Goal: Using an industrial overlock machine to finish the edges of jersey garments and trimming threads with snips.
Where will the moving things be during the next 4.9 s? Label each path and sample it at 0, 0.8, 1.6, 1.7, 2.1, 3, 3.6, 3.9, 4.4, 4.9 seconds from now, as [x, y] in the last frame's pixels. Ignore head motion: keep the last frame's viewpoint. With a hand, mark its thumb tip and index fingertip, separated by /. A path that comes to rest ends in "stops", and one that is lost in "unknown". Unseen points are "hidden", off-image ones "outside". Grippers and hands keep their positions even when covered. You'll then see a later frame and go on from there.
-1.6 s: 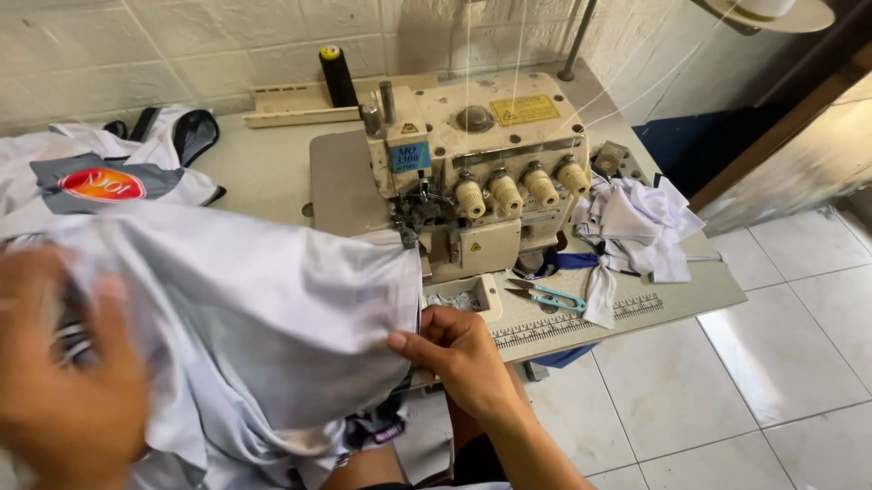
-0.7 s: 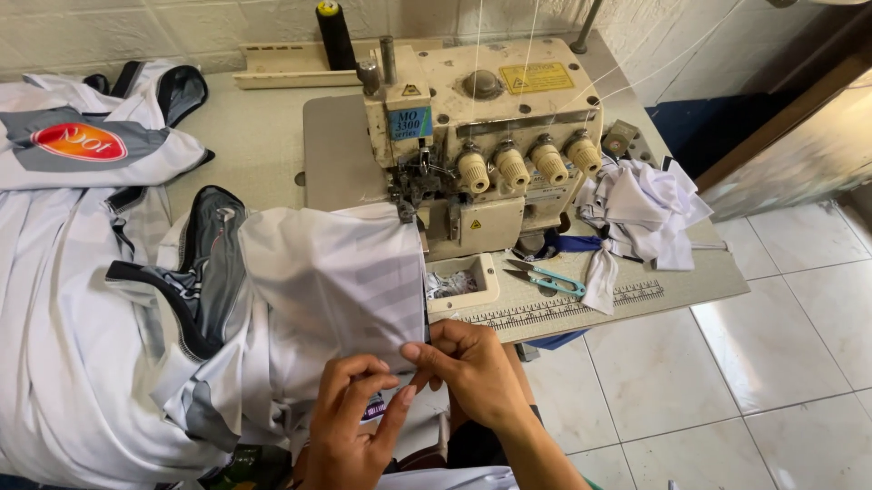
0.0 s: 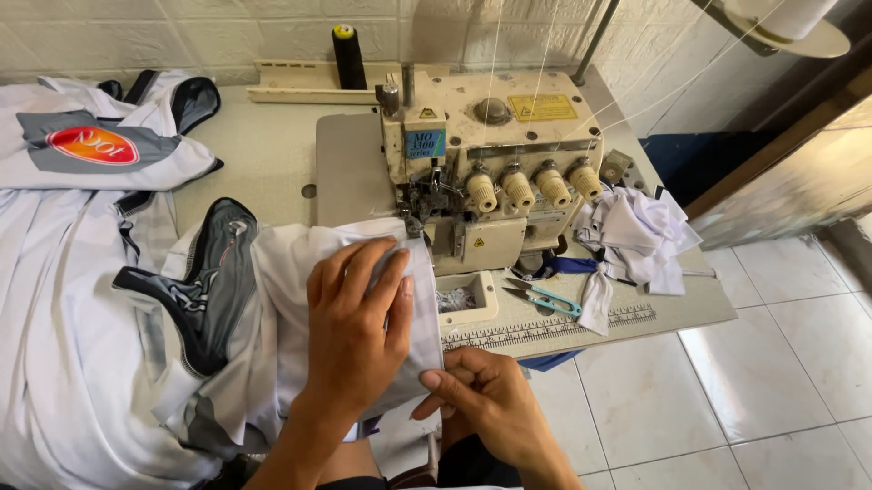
white jersey with black trim: [279, 327] [283, 318] [276, 317] [274, 320] [299, 332] [300, 362] [305, 381] [317, 379] [282, 326] [290, 327]
light blue thread snips: [544, 297] [544, 297] [544, 297] [544, 297] [544, 297] [466, 263] [391, 244] [386, 239] [519, 302] [529, 307]
left hand: [404, 279]/[406, 254] [402, 272]/[405, 248] [398, 250]/[398, 220] [394, 242]/[395, 207] [377, 184]/[377, 169] [336, 209]/[343, 217] [337, 222]/[340, 229] [349, 223]/[349, 229] [459, 307]/[470, 287] [207, 373]/[203, 345]
right hand: [421, 375]/[435, 391] [421, 372]/[436, 388] [414, 343]/[424, 352] [412, 331]/[420, 341] [407, 281]/[407, 297] [462, 284]/[468, 257] [364, 255]/[386, 235] [372, 244]/[387, 229] [496, 316]/[519, 292] [413, 336]/[438, 355]

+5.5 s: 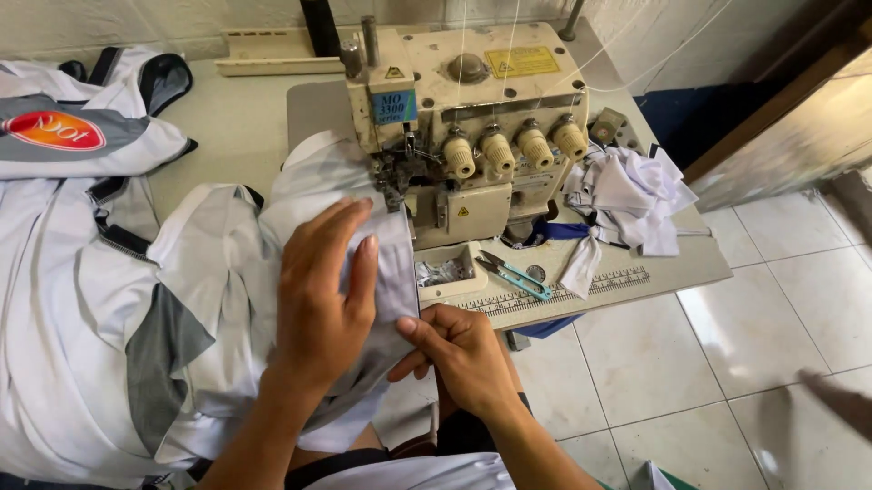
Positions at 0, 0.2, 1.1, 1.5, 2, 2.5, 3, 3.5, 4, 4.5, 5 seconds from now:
white jersey with black trim: [252, 313] [255, 303] [230, 305] [280, 278] [254, 280] [235, 283] [257, 278] [246, 327] [134, 442] [114, 467] [269, 341]
left hand: [365, 243]/[367, 212] [364, 221]/[357, 181] [329, 237]/[302, 208] [325, 288]/[298, 275] [378, 230]/[347, 186] [363, 187]/[333, 137] [333, 326]/[316, 313] outside/[372, 472] outside outside [172, 428]/[147, 402]
right hand: [398, 320]/[415, 350] [404, 325]/[415, 354] [391, 328]/[428, 340] [402, 336]/[414, 356] [415, 348]/[421, 365] [395, 300]/[405, 311] [392, 366]/[405, 379] [408, 448]/[431, 477] outside outside outside

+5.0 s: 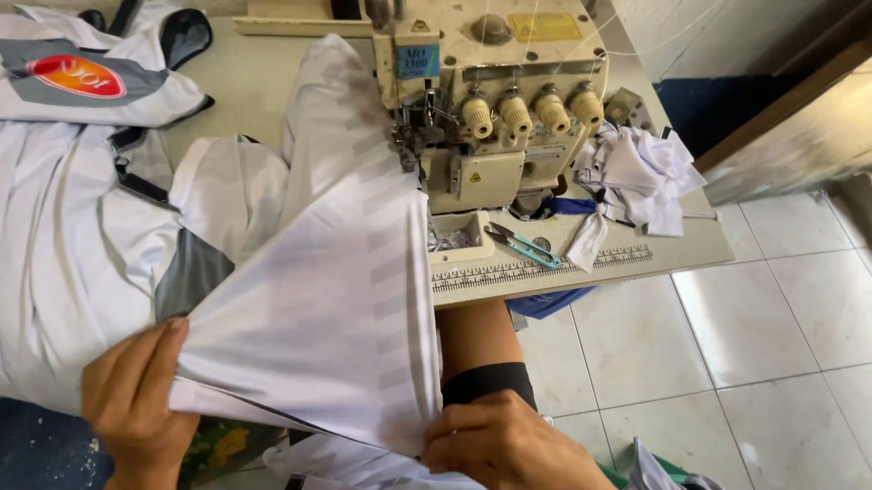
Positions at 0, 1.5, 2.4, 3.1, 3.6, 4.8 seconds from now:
white jersey with black trim: [300, 272] [305, 243] [274, 205] [254, 183] [219, 203] [238, 264]
light blue thread snips: [525, 245] [525, 245] [525, 245] [525, 245] hidden [362, 149]
left hand: [206, 349]/[183, 325] [165, 269]/[164, 279] [402, 291]/[406, 196] [363, 189]/[397, 172] [342, 161]/[373, 125] [277, 126]/[293, 144]
right hand: [433, 460]/[429, 474] [428, 377]/[420, 377] [422, 275]/[410, 271] [418, 218]/[409, 215] [403, 179]/[398, 161] [353, 165]/[359, 148]

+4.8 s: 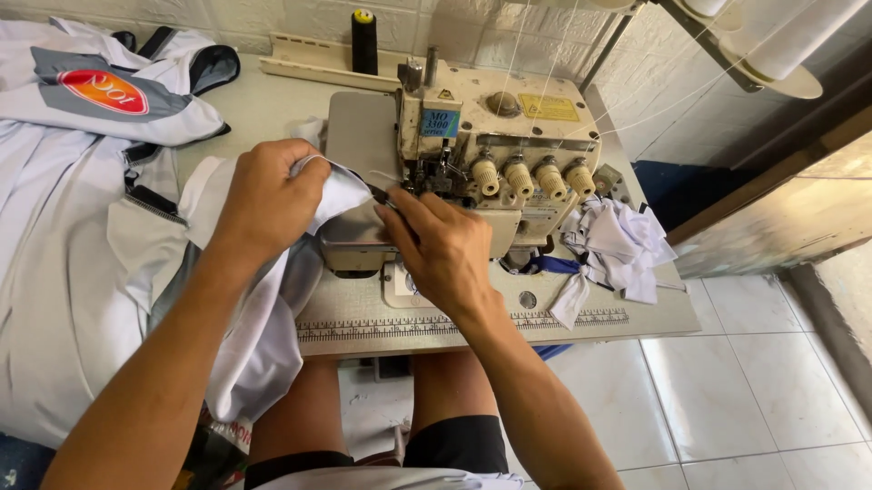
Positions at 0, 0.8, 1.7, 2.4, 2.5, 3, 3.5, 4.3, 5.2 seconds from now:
white jersey with black trim: [252, 293] [279, 350] [363, 463] [364, 470] [351, 472] [342, 475] [259, 329] [293, 267] [345, 267]
light blue thread snips: [386, 199] [518, 286] stops
left hand: [314, 170]/[323, 186] outside/[463, 432] [301, 375]/[287, 384] [307, 424]/[317, 408] [305, 421]/[320, 401] [330, 422]/[340, 370] [133, 183]/[106, 88] [417, 214]/[415, 208] [415, 182]/[411, 186]
right hand: [383, 214]/[389, 199] outside/[484, 472] [394, 425]/[389, 399] [335, 425]/[319, 395] [336, 413]/[317, 406] [358, 373]/[360, 375] [354, 240]/[355, 236] [433, 228]/[437, 231] [445, 199]/[460, 241]

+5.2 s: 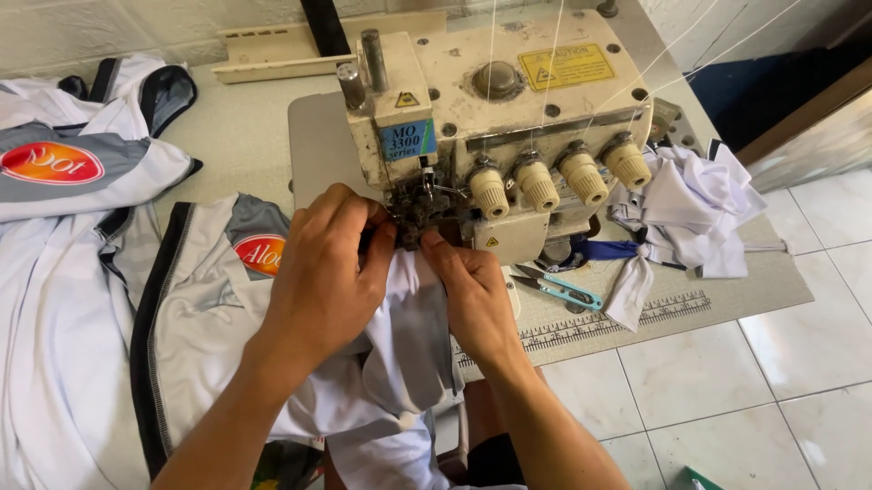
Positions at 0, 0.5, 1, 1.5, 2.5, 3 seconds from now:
white jersey with black trim: [313, 367] [297, 375] [241, 371] [205, 404] [208, 364] [169, 388]
left hand: [385, 227]/[382, 231] [301, 358]/[263, 310] [120, 307]/[97, 299] [375, 345]/[379, 318] [359, 192]/[357, 164] [325, 214]/[329, 211]
right hand: [432, 236]/[461, 290] [430, 352]/[468, 383] [386, 397]/[426, 407] [423, 396]/[432, 414] [420, 319]/[409, 316] [552, 312]/[548, 305]

